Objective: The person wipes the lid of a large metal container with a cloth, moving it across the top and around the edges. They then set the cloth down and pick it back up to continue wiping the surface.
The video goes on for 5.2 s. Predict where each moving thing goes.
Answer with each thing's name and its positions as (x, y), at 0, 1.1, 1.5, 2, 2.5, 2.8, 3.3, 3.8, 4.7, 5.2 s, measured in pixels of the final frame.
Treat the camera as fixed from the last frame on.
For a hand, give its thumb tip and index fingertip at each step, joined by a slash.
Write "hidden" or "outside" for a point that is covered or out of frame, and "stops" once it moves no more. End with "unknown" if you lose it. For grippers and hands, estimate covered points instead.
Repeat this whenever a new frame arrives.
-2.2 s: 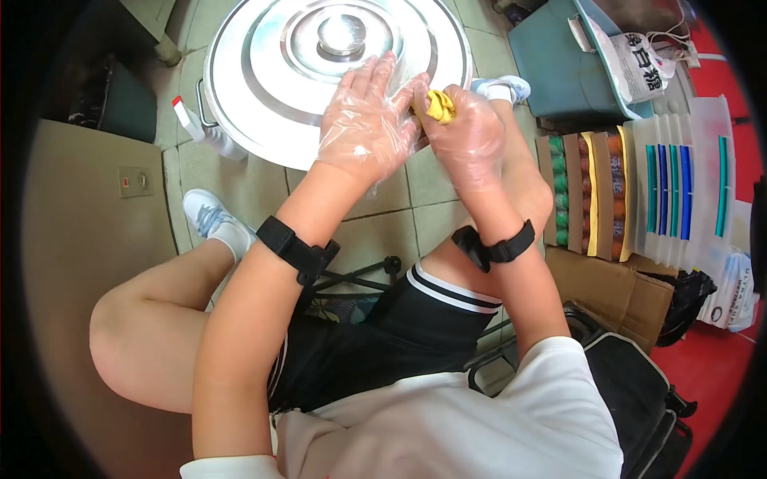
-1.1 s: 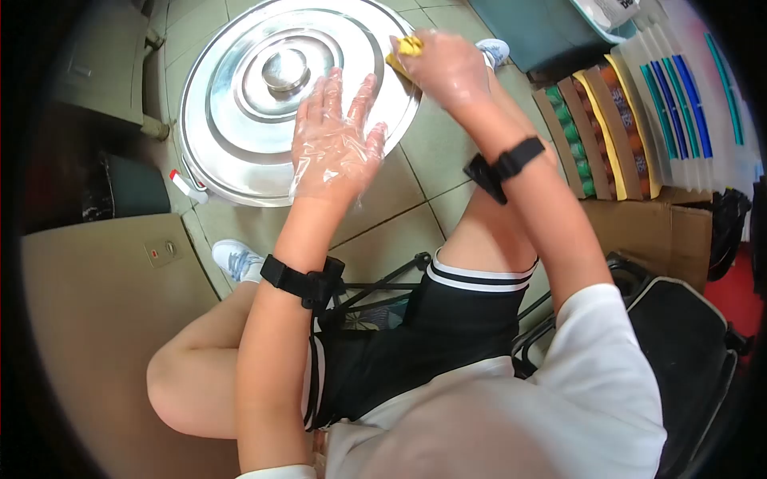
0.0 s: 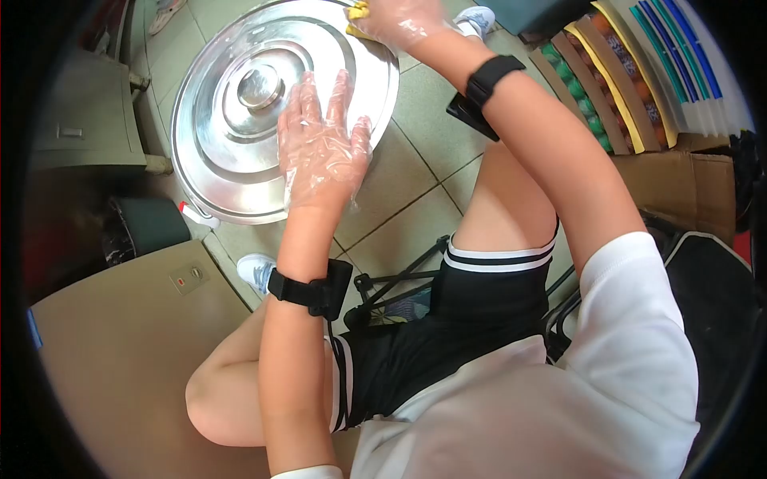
yellow cloth: (357, 18) (371, 31) (368, 24) (372, 55) (355, 8) (367, 26) (370, 80) (364, 101) (368, 30) (369, 95)
left hand: (361, 118)/(342, 72) (345, 123)/(316, 81) unknown
right hand: (363, 20)/(378, 16) (363, 31)/(381, 24) (356, 27)/(375, 20) (367, 65)/(384, 53) (357, 12)/(372, 5) (362, 30)/(380, 19) (357, 77)/(387, 80) (345, 97)/(382, 95) (353, 24)/(382, 24) (353, 91)/(385, 91)

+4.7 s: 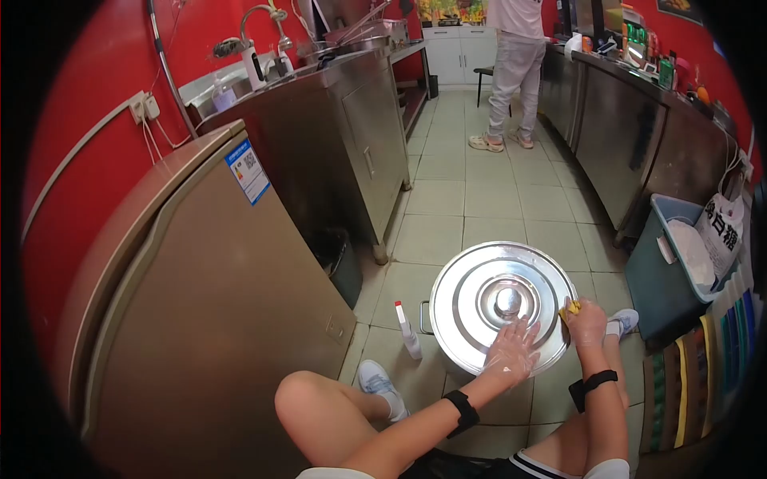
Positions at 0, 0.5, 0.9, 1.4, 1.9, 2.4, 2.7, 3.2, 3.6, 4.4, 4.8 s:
yellow cloth: (570, 309) (550, 346) (565, 304) (562, 326) (557, 337) (554, 318) (561, 322) stops
right hand: (567, 301)/(578, 309) (546, 339)/(558, 348) (562, 301)/(573, 305) (558, 320)/(569, 330) (551, 332)/(563, 339) (555, 304)/(572, 299) (593, 313)/(605, 309) (653, 303)/(652, 280) (656, 313)/(655, 286) (655, 319)/(650, 288) (661, 322)/(654, 288)

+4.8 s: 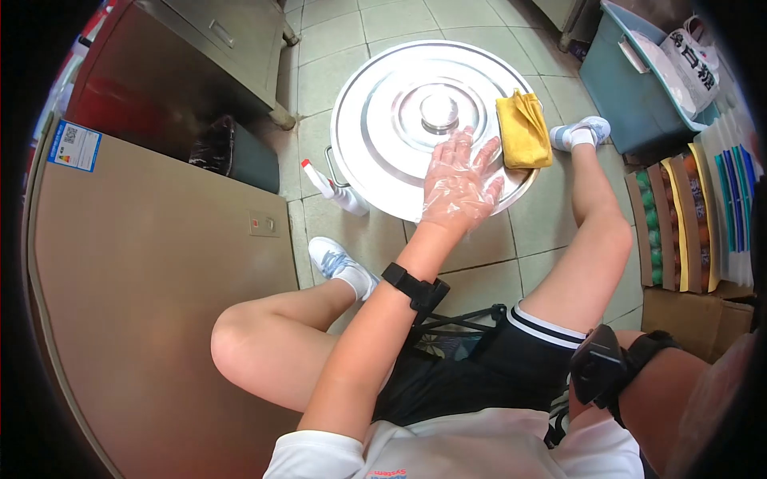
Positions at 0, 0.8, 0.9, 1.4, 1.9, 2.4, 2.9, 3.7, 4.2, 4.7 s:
yellow cloth: (524, 131) (524, 131) (524, 131) (517, 125) (521, 122) (518, 156) (524, 91) (515, 163) (520, 81) (530, 137)

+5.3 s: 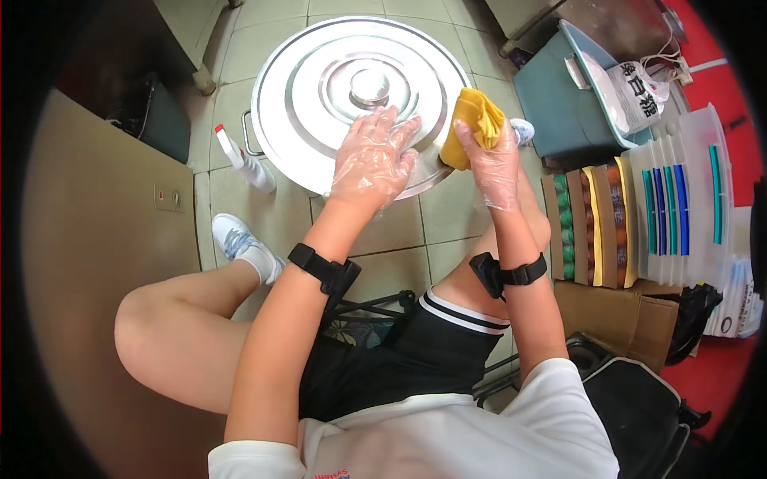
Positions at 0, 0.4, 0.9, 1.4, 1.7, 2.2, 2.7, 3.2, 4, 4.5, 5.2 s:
yellow cloth: (473, 125) (453, 114) (456, 119) (436, 126) (435, 123) (419, 134) (433, 128) (445, 116) (452, 118) (413, 135) (419, 132)
left hand: (409, 150)/(415, 117) (410, 150)/(413, 118) (412, 149)/(412, 119) (411, 143)/(405, 118) (409, 143)/(402, 126) (408, 138)/(401, 118) (406, 143)/(398, 122) (408, 144)/(403, 122) (350, 146)/(362, 119) (344, 148)/(356, 117) (344, 150)/(355, 118)
right hand: (461, 121)/(478, 111) (431, 146)/(456, 119) (434, 149)/(444, 148) (427, 156)/(448, 155) (432, 159)/(456, 158) (420, 174)/(441, 165) (428, 167)/(439, 161) (439, 152)/(458, 149) (436, 151)/(455, 152) (408, 170)/(431, 166) (412, 165)/(435, 166)

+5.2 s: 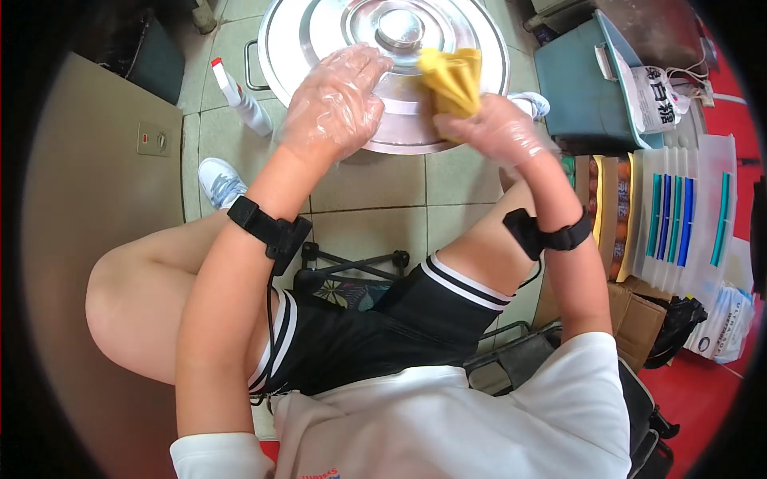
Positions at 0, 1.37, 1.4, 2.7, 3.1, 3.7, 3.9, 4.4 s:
yellow cloth: (452, 85) (407, 83) (420, 84) (376, 81) (487, 80) (461, 77) (434, 82) (426, 79)
left hand: (366, 92)/(384, 58) (369, 88)/(375, 60) (368, 88)/(375, 59) (367, 81)/(370, 51) (350, 84)/(378, 51) (361, 89)/(379, 57) (363, 89)/(381, 57) (351, 80)/(372, 59)
right hand: (441, 119)/(463, 124) (406, 130)/(430, 129) (414, 129)/(438, 129) (377, 134)/(405, 134) (465, 121)/(478, 122) (452, 120)/(477, 122) (434, 127)/(452, 129) (420, 121)/(438, 129)

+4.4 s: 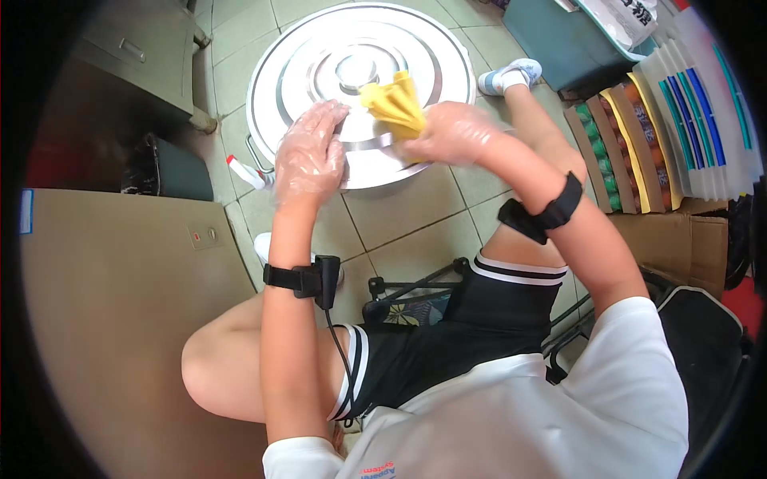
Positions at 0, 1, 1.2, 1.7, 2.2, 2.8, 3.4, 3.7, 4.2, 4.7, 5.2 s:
yellow cloth: (395, 107) (348, 120) (398, 108) (434, 90) (327, 128) (347, 127) (408, 103) (319, 127) (444, 120) (538, 106) (483, 121)
left hand: (336, 138)/(343, 113) (319, 133)/(317, 102) (337, 138)/(331, 105) (327, 139)/(335, 107) (322, 135)/(327, 104) (326, 136)/(330, 105) (324, 143)/(334, 106) (328, 133)/(320, 109) unknown
right hand: (406, 146)/(429, 143) (358, 163)/(380, 159) (407, 147)/(425, 143) (441, 129)/(463, 126) (348, 175)/(369, 172) (371, 171)/(389, 169) (414, 143)/(438, 142) (342, 172)/(357, 170) (425, 146)/(418, 131) (527, 121)/(514, 97) (489, 137)/(492, 117)

